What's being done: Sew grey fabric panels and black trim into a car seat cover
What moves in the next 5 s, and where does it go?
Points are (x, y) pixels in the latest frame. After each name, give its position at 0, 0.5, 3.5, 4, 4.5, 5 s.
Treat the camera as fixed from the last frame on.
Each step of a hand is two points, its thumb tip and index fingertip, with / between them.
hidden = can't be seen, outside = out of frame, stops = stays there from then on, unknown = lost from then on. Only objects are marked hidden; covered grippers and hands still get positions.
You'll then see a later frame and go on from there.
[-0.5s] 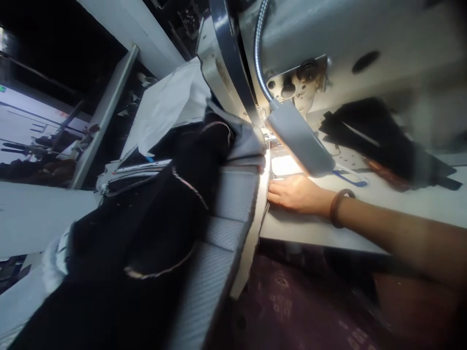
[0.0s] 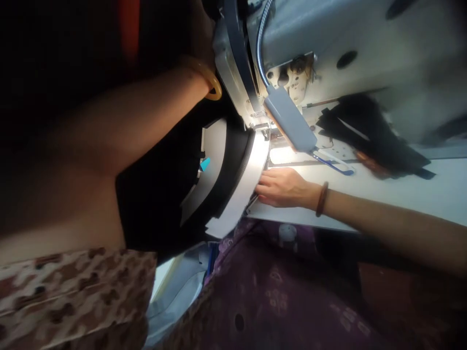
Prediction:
black and grey car seat cover: (219, 175) (226, 196) (232, 153) (231, 168) (230, 166) (231, 164)
right hand: (253, 198)/(257, 195) (265, 224)/(268, 229) (252, 220)/(251, 222) (250, 222)/(248, 222) (252, 223)/(247, 219) (257, 217)/(254, 215)

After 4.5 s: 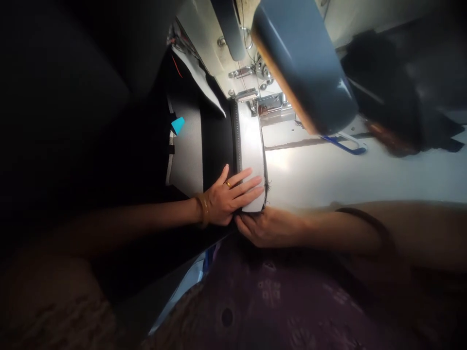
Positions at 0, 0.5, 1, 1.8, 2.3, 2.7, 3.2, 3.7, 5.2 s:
black and grey car seat cover: (212, 156) (212, 153) (210, 140) (198, 122) (209, 120) (207, 119) (206, 111) (210, 118) (206, 115)
left hand: (239, 207)/(262, 189) (232, 206)/(259, 191) (227, 191)/(254, 176) (231, 167)/(254, 149) (232, 159)/(254, 151) (231, 156)/(252, 149) (227, 155)/(253, 144) (232, 159)/(255, 146) (231, 146)/(254, 140)
right hand: (247, 223)/(241, 217) (252, 215)/(248, 211) (250, 192)/(249, 195) (247, 164)/(242, 164) (246, 170)/(246, 172) (247, 164)/(247, 168) (215, 190)/(214, 193) (232, 199)/(230, 204) unknown

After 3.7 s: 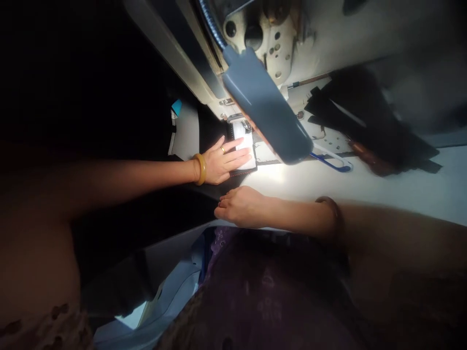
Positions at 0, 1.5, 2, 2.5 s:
black and grey car seat cover: (206, 134) (203, 131) (202, 128) (199, 124)
left hand: (227, 171)/(249, 159) (226, 159)/(248, 154) stops

